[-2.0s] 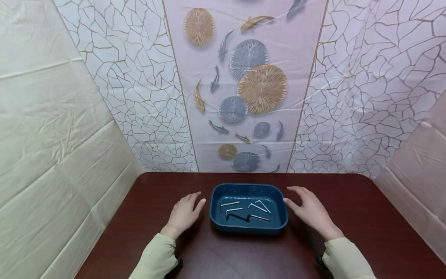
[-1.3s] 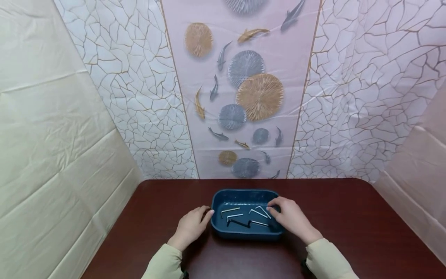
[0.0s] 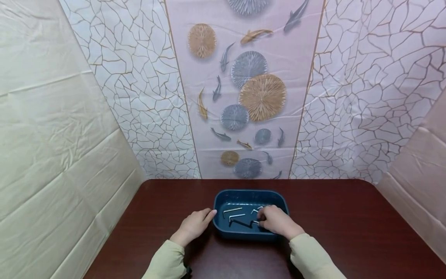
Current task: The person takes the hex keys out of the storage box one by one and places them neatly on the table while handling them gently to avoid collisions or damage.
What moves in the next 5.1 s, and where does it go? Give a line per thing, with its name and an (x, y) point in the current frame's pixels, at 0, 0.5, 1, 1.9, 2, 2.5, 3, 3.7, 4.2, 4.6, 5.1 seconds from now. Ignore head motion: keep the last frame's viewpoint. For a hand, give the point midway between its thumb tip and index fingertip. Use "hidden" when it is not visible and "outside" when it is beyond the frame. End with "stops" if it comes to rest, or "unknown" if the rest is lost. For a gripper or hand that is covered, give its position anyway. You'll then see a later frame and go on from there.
black hex key: (256, 222) (256, 223) (255, 223) (253, 224) (253, 224) (254, 226) (253, 224) (252, 218) stops

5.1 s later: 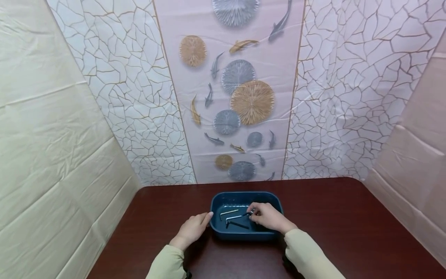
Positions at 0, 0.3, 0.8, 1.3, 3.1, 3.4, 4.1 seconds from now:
black hex key: (248, 214) (248, 212) (253, 205) (253, 205) (232, 252) (229, 272) outside
right hand: (252, 214) (252, 212) (253, 206) (253, 206) (236, 252) (234, 273) (235, 278)

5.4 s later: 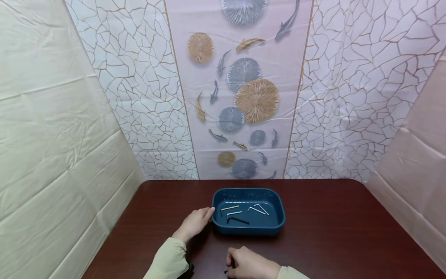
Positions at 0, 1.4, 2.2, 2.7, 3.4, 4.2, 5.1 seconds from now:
right hand: (231, 269) (233, 265) (247, 225) (260, 206) (256, 208) (256, 215) (258, 215)

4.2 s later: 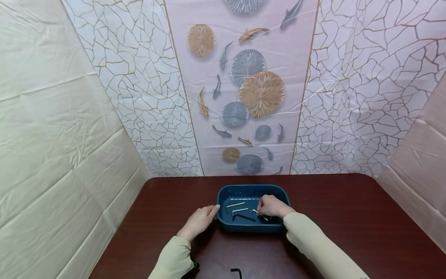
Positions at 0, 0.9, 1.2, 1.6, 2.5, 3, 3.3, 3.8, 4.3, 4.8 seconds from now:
large silver hex key: (259, 214) (260, 216) (260, 215) (260, 212) (268, 209) (271, 216) (264, 232) (260, 260) (255, 268) (255, 269)
left hand: (224, 208) (224, 208) (224, 209) (224, 200) stops
right hand: (262, 213) (264, 213) (265, 213) (265, 211) (267, 199) (272, 207) (264, 222) (258, 248) (254, 260) (253, 262)

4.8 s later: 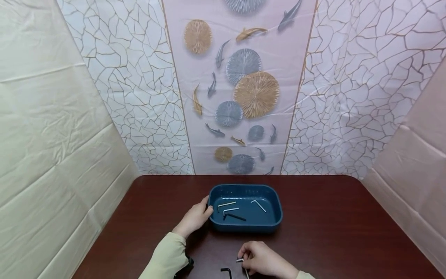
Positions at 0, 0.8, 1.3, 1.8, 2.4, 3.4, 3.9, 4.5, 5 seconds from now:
right hand: (244, 261) (243, 260) (242, 260) (241, 253) (250, 198) (263, 202) (262, 205) (257, 205) (258, 207)

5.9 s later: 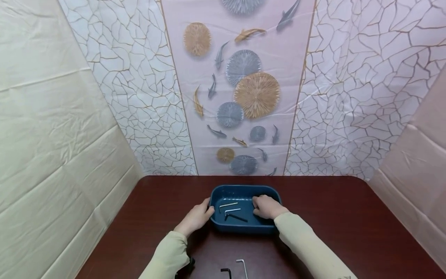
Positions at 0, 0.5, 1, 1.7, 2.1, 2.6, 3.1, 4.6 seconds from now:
thin silver hex key: hidden hidden hidden hidden (263, 217) (258, 211) (257, 211) (261, 264)
right hand: (260, 208) (260, 209) (263, 212) (263, 212) (262, 211) (257, 203) (256, 202) (260, 255)

